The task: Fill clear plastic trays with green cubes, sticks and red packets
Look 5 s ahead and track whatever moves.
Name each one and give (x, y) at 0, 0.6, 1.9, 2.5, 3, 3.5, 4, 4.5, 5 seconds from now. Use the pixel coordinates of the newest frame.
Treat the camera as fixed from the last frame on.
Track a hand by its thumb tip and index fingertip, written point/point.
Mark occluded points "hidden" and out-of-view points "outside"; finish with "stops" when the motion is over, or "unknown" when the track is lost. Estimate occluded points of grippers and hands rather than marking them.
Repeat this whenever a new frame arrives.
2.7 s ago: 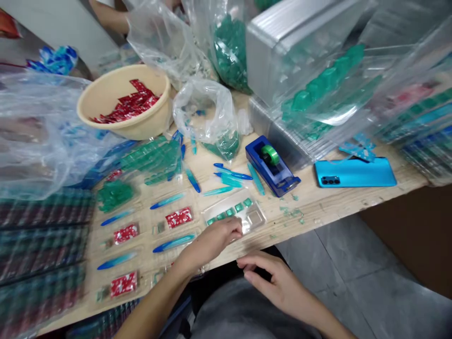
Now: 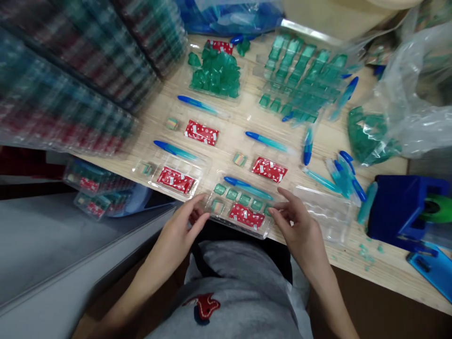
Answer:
clear plastic tray with five green cubes: (239, 207) (259, 213) (252, 209) stops
small green cube: hidden hidden hidden hidden (414, 114) (390, 219) (372, 238) (325, 221) (301, 208)
small green cube: hidden hidden hidden hidden hidden hidden hidden (352, 242) (340, 223)
left hand: (207, 212)/(207, 197) (235, 214)/(239, 200) unknown
right hand: (271, 208)/(275, 190) (286, 229)/(283, 208) (337, 264)/(332, 254) (350, 262)/(351, 250) (385, 229)/(353, 212) (377, 204)/(370, 200) (377, 245)/(375, 224) (328, 230)/(326, 220) (322, 216)/(316, 198)

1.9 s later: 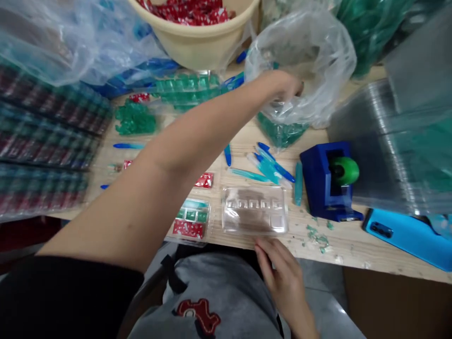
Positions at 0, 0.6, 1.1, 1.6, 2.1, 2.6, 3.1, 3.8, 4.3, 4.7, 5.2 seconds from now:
small green cube: hidden hidden (269, 96) (260, 193) (241, 216) (239, 211) (230, 204) stops
small green cube: hidden hidden hidden hidden hidden hidden hidden (238, 229) (231, 226) (228, 233) (236, 238)
small green cube: hidden hidden hidden hidden hidden (256, 224) (243, 209) (252, 232) (241, 237) hidden hidden
right hand: (259, 250)/(250, 241) (274, 245)/(265, 233) (280, 203)/(259, 195) (270, 181)/(251, 180) (240, 221)/(238, 203) (241, 219)/(233, 209) (231, 207)/(225, 192) (235, 229)/(240, 223) (232, 235)/(228, 210) (234, 243)/(225, 232) (251, 238)/(242, 238)

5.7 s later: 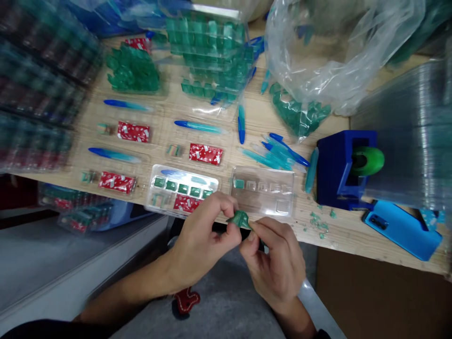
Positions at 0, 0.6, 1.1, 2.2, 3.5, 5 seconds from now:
small green cube: (240, 220) (244, 226) (242, 239) (253, 185) hidden (251, 185)
small green cube: hidden (264, 235) (257, 250) (273, 203) (262, 220) (255, 230)
left hand: (229, 220)/(231, 222) (237, 228)/(241, 235) (232, 237)/(241, 230) (233, 221)/(238, 216) (254, 222)/(257, 226) (245, 218)/(241, 214)
right hand: (253, 229)/(245, 225) (249, 226)/(244, 215) (241, 245)/(241, 232) (259, 195)/(255, 185) (275, 233)/(268, 188) (270, 231)/(275, 219)

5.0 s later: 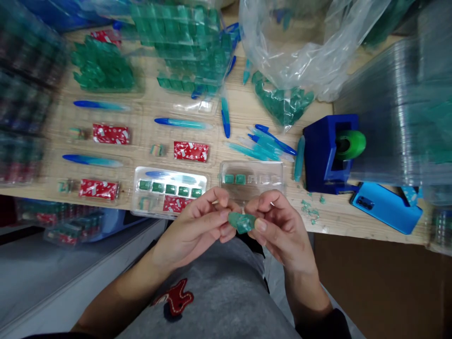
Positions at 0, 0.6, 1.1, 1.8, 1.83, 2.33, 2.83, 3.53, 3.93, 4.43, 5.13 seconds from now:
clear plastic blister tray: (251, 183) (251, 183) (251, 183) (251, 183) (251, 183) (255, 183) (254, 177) (254, 177) (254, 177) (261, 186) (261, 187)
small green cube: (242, 222) (245, 214) (247, 219) (251, 180) stops
small green cube: hidden hidden hidden hidden hidden hidden hidden (245, 181) (242, 196) (247, 184) (269, 182)
small green cube: hidden hidden hidden hidden hidden hidden hidden (250, 194) (262, 221) (272, 215) (280, 216)
left hand: (231, 211)/(227, 208) (245, 218)/(243, 203) (237, 219)/(238, 207) (243, 182)/(247, 176) (244, 182)/(247, 177) (250, 192)/(257, 180) (198, 192)/(210, 182) (238, 189)/(247, 162) (239, 199)/(256, 183) (243, 190)/(263, 182) (272, 190)/(284, 182)
right hand: (257, 222)/(262, 209) (257, 224)/(255, 199) (250, 227)/(246, 215) (254, 182)/(251, 175) (254, 181)/(250, 174) (299, 48)/(291, 62) unknown

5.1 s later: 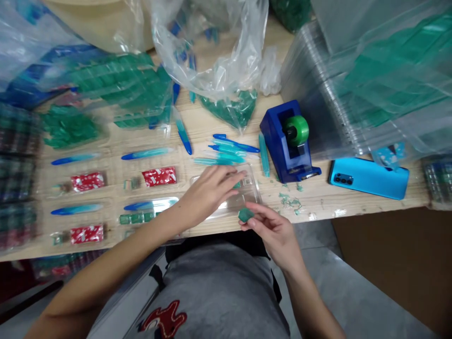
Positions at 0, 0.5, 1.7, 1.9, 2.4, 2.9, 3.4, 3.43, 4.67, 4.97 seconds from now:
clear plastic blister tray: (230, 191) (221, 190) (221, 190) (221, 190) (219, 191) (218, 192) (219, 195) (219, 193) (141, 276) (144, 276)
small green cube: (200, 191) (200, 191) (200, 191) (200, 191) (200, 191) (200, 191) (193, 191) (193, 190) (123, 242) (124, 241)
small green cube: (211, 188) (211, 188) (211, 188) (211, 188) (211, 188) (211, 188) (205, 187) (205, 186) (147, 250) (146, 243)
small green cube: (223, 185) (223, 185) (223, 185) (223, 185) (223, 185) (223, 185) (220, 184) (218, 182) (176, 251) (168, 251)
small green cube: (238, 184) (234, 183) (234, 183) (234, 183) (234, 183) (234, 183) (231, 179) (229, 176) (195, 261) (183, 272)
small green cube: (245, 216) (225, 221) (218, 239) (229, 219) (238, 180) (240, 182) (242, 175) (240, 173) (195, 280) (183, 302)
left hand: (236, 192)/(246, 180) (221, 229)/(229, 208) (208, 249)/(211, 250) (215, 235)/(222, 235) (219, 216)/(219, 214) (219, 212)/(223, 216) (212, 215)/(217, 218) (211, 215)/(216, 218) (110, 274)/(123, 270) (132, 259)/(140, 255)
right hand: (247, 219)/(247, 204) (231, 223)/(231, 209) (223, 250)/(218, 227) (237, 223)/(234, 213) (244, 183)/(236, 178) (248, 187)/(239, 176) (253, 208)/(256, 187) (253, 208)/(255, 187) (225, 278)/(197, 231) (186, 311)/(180, 250)

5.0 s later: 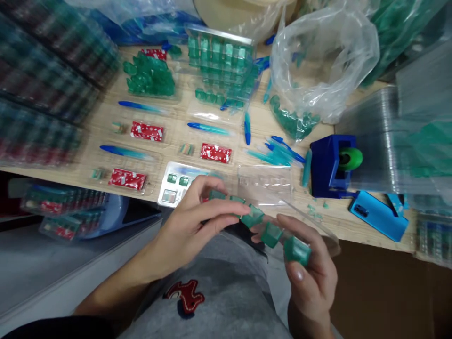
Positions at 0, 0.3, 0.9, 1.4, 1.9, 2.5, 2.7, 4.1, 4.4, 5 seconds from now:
clear plastic blister tray: (268, 224) (271, 222) (246, 201) (235, 172) (292, 185) (211, 144) (205, 135) (243, 146) stops
small green cube: (217, 197) (214, 202) (211, 177) (218, 142) (268, 140) (185, 136) (185, 129) hidden hidden hidden
small green cube: (236, 204) (233, 216) (226, 182) (231, 152) (273, 154) (201, 139) (197, 130) hidden hidden hidden
small green cube: (252, 217) (255, 224) (240, 192) (246, 166) (278, 168) (215, 142) (210, 134) hidden hidden hidden
small green cube: (272, 234) (279, 235) (254, 202) (262, 178) (285, 184) (229, 145) (222, 136) hidden hidden hidden
small green cube: (297, 250) (304, 243) (269, 213) (275, 190) (303, 209) (240, 145) (231, 135) (240, 142) hidden hidden
left hand: (230, 212)/(245, 211) (227, 219)/(243, 208) (227, 225)/(234, 215) (240, 240)/(250, 235) (268, 231)/(286, 228) (178, 156)/(175, 139) (176, 139)/(179, 132) (317, 82)/(304, 91) unknown
right hand: (291, 259)/(278, 217) (296, 252)/(283, 219) (270, 215)/(267, 202) (293, 179)/(262, 170) (334, 218)/(297, 183) (246, 156)/(252, 139) (235, 145)/(237, 127) (283, 205)/(273, 192) (261, 212)/(251, 203) (258, 215)/(249, 203)

